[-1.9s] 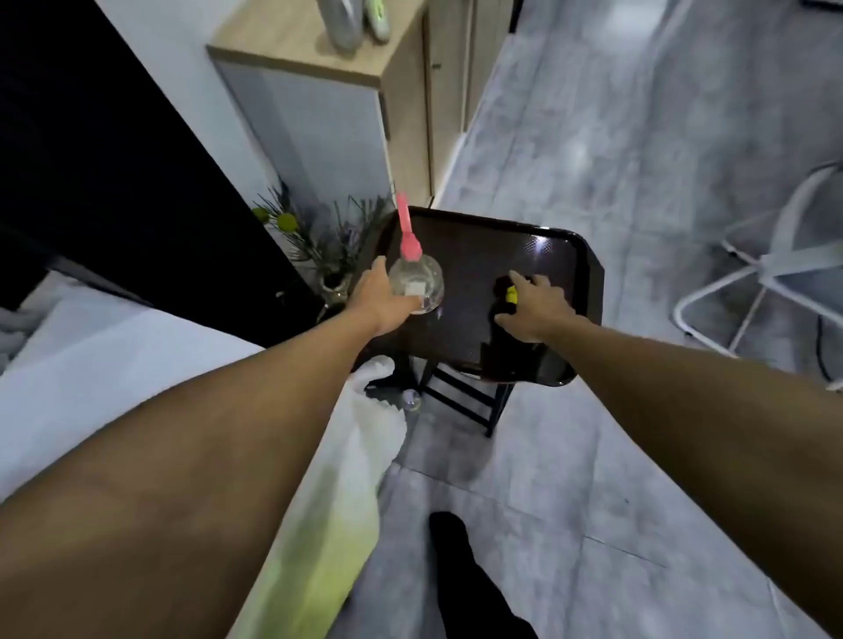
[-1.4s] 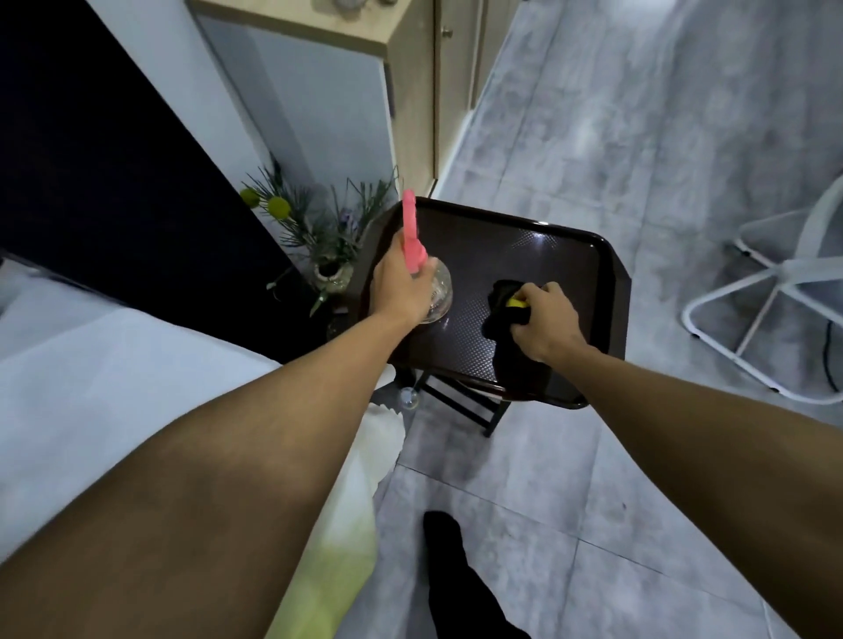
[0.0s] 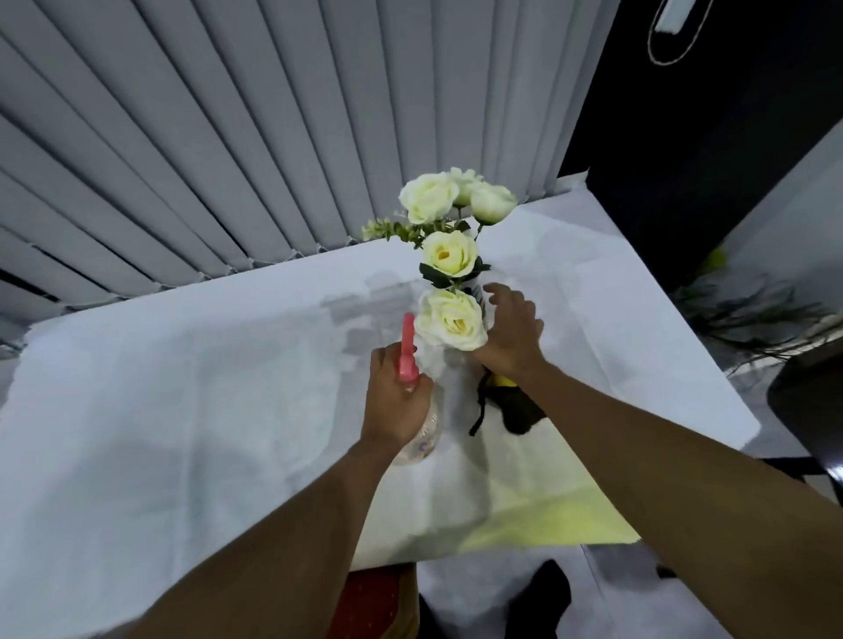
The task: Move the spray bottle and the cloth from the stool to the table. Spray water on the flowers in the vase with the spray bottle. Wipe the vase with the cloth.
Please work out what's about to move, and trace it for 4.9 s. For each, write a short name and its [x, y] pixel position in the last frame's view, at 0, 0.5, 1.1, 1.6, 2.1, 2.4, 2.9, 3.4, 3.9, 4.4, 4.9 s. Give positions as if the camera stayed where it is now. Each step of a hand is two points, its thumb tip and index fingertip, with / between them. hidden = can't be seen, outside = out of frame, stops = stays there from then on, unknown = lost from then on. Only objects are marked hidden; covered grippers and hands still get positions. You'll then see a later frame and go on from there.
clear spray bottle with pink trigger: [414, 406] [414, 390] [424, 387] [420, 386] [418, 390] [419, 390] [421, 389] [421, 393] [407, 350] [380, 360] [372, 353]
black and yellow cloth: [514, 399] [514, 399] [514, 399] [514, 399] [514, 399] [514, 399] [514, 399] [514, 399] [514, 399] [514, 399] [506, 381]
patterned vase with white roses: [456, 296] [461, 281] [467, 262] [468, 262] [467, 263] [466, 263] [465, 261] [469, 262] [472, 262] [473, 265] [469, 269]
left hand: [423, 377]/[422, 356] [435, 330]/[438, 296] [445, 321]/[451, 324] [444, 317]/[447, 318] [442, 323]/[449, 314] [444, 319]/[446, 318] [447, 319]/[451, 315] [446, 323]/[452, 314] [420, 302]/[421, 310] [409, 353]/[342, 383] [496, 300]/[459, 280]

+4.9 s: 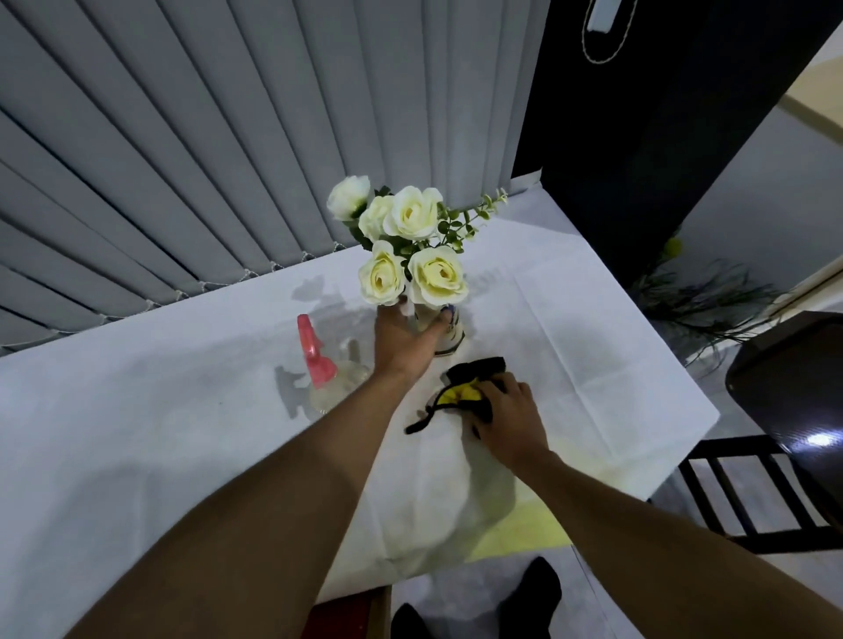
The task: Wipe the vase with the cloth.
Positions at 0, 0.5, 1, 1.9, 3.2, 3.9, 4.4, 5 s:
black and yellow cloth: [470, 391] [467, 297] [463, 344] [462, 334] [465, 347] [461, 356] [458, 315] [458, 312]
patterned vase with white roses: [421, 282] [430, 261] [428, 257] [423, 256] [431, 258] [442, 269] stops
left hand: [450, 313]/[413, 293] [456, 273]/[431, 256] [451, 267]/[427, 251] [443, 260]/[420, 251] [458, 257]/[432, 246] [464, 283]/[452, 260] [461, 277]/[445, 262] [456, 270]/[432, 261]
right hand: [470, 415]/[477, 390] [451, 307]/[472, 272] [456, 349]/[468, 328] [453, 351]/[462, 321] [459, 351]/[465, 331] [452, 365]/[463, 346] [443, 322]/[461, 301] [444, 324]/[457, 304]

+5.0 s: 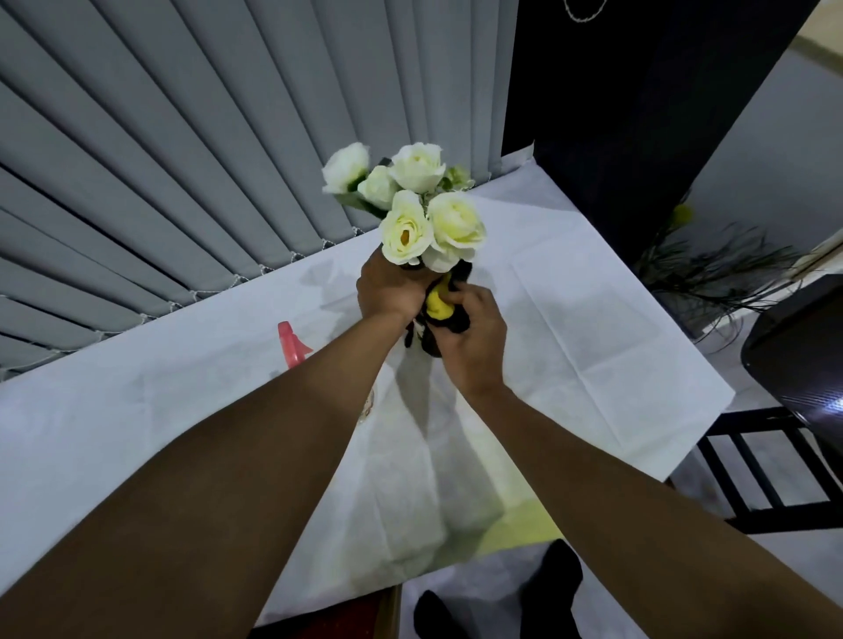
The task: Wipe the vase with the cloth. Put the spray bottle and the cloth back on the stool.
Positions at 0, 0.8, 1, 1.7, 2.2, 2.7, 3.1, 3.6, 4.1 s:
black and yellow cloth: [443, 308] [441, 309] [444, 317] [438, 313] [440, 313] [449, 343] [436, 307] [456, 353] [464, 367]
left hand: [439, 263]/[415, 254] [436, 261]/[415, 259] [442, 279]/[421, 266] [444, 262]/[425, 255] [442, 267]/[409, 239] [439, 272]/[420, 257] [438, 260]/[414, 274] [435, 296]/[395, 286] [374, 396]/[323, 433]
right hand: [431, 320]/[444, 298] [431, 318]/[443, 305] [435, 327]/[446, 314] [429, 319]/[437, 307] [431, 314]/[442, 305] [438, 342]/[452, 339] [426, 310]/[437, 293] [452, 360]/[464, 349] [462, 376]/[471, 362]

